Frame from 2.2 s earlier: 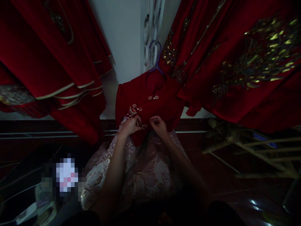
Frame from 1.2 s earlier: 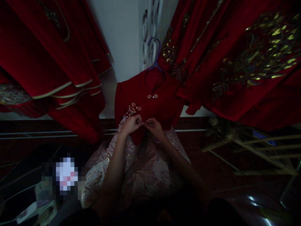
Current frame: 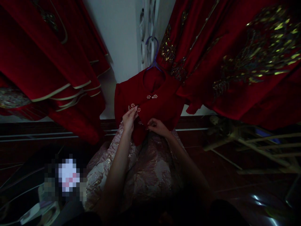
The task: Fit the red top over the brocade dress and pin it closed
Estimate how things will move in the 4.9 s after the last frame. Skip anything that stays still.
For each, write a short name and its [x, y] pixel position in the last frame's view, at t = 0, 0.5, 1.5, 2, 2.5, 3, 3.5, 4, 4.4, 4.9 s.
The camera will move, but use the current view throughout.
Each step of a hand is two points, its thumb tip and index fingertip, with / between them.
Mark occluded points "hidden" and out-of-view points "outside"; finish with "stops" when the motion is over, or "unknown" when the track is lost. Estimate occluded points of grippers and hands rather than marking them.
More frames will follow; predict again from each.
red top with jeweled clasps: [149, 105] [150, 104] [158, 107] [155, 109] [157, 86] [153, 89] [131, 118] stops
pink brocade dress: [141, 168] [141, 168] [141, 168] [141, 168] [141, 168] [141, 168] [154, 161] [154, 159] [151, 159] [154, 162]
left hand: [137, 108]/[137, 107] [140, 106]/[141, 107] [154, 98]/[154, 98] [143, 98]/[140, 99] [123, 89]/[123, 76] [120, 90]/[121, 92] [123, 88]/[126, 85] [123, 84]/[123, 86] [130, 103]/[129, 104] [162, 112]/[160, 111]
right hand: [148, 128]/[148, 126] [150, 128]/[149, 126] [161, 119]/[160, 117] [147, 85]/[161, 85] [173, 87]/[177, 84] [179, 90]/[182, 87] [184, 86]/[181, 86] [190, 86]/[189, 85] [184, 103]/[183, 102] [189, 103]/[187, 103]

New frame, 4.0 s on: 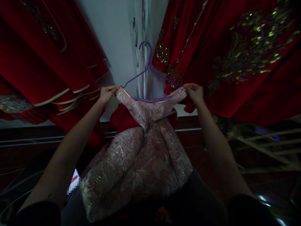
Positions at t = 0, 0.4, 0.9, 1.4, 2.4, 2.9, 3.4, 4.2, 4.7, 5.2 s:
left hand: [120, 86]/[120, 88] [127, 104]/[126, 106] [158, 113]/[156, 112] [150, 117]/[149, 116] [128, 92]/[129, 93] [111, 95]/[113, 96] [113, 93]/[113, 93] [115, 87]/[116, 91] [111, 92]/[114, 94] [112, 91]/[114, 93]
right hand: [184, 87]/[183, 86] [179, 103]/[179, 102] [184, 103]/[182, 103] [189, 100]/[186, 100] [174, 82]/[172, 85] stops

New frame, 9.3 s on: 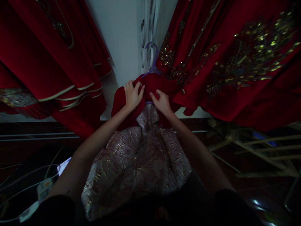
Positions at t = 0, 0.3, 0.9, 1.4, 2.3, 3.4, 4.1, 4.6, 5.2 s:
red top with jeweled clasps: [147, 94] [148, 95] [150, 101] stops
left hand: [146, 87]/[143, 85] [147, 97]/[145, 98] [147, 105]/[146, 99] [147, 107]/[146, 104] [153, 106]/[152, 105] [153, 106]/[154, 105] [149, 103]/[150, 104] [151, 110]/[152, 109] [134, 110]/[133, 109]
right hand: [153, 92]/[156, 97] [153, 98]/[159, 103] [151, 102]/[152, 100] [151, 104]/[151, 100] [155, 103]/[153, 99] [154, 106]/[154, 95] [156, 122]/[159, 111] [173, 111]/[173, 107] [148, 122]/[146, 117]

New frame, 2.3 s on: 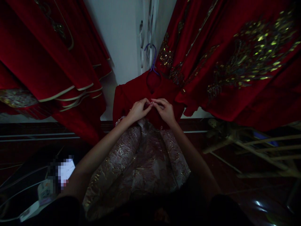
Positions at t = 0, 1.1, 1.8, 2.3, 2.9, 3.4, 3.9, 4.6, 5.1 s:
left hand: [152, 106]/[151, 105] [152, 106]/[153, 105] [148, 103]/[149, 104] [150, 111]/[152, 109] [133, 111]/[133, 109] [135, 112]/[133, 109] [136, 112]/[135, 110] [132, 123]/[133, 120] [138, 122]/[140, 118]
right hand: [154, 103]/[152, 100] [153, 106]/[153, 96] [155, 123]/[158, 111] [173, 111]/[172, 107] [147, 122]/[145, 117] [140, 111]/[137, 108] [140, 110]/[136, 108] [156, 121]/[154, 119] [149, 126]/[150, 121]

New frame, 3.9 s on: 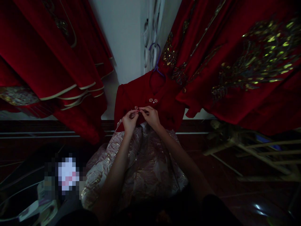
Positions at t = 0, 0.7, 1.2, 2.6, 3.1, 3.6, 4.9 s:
left hand: [138, 113]/[137, 111] [134, 124]/[135, 120] [140, 122]/[142, 118] [143, 127]/[143, 127] [143, 126]/[141, 124] [144, 126]/[142, 126] [144, 127]/[143, 126]
right hand: [142, 111]/[138, 109] [158, 122]/[156, 119] [151, 127]/[152, 122] [148, 126]/[146, 120] [146, 127]/[144, 121] [147, 125]/[145, 121] [154, 120]/[152, 119]

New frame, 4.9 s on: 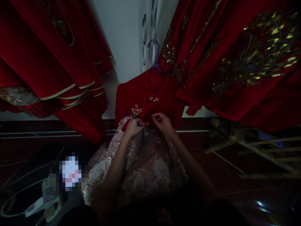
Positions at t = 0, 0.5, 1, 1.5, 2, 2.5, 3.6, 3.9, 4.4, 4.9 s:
left hand: [144, 126]/[143, 125] [145, 127]/[143, 125] [145, 126]/[142, 125] [146, 126]/[142, 126] [144, 121]/[141, 119] [137, 109]/[139, 109] [139, 108]/[140, 109] [142, 109]/[141, 110] [157, 102]/[157, 98] [159, 102]/[159, 100]
right hand: [154, 119]/[152, 117] [150, 124]/[149, 120] [148, 125]/[147, 122] [147, 125]/[147, 122] [150, 126]/[150, 122] [154, 130]/[152, 127] [153, 128]/[152, 125] [154, 129]/[154, 126] [161, 133]/[159, 130] [163, 136]/[159, 133]

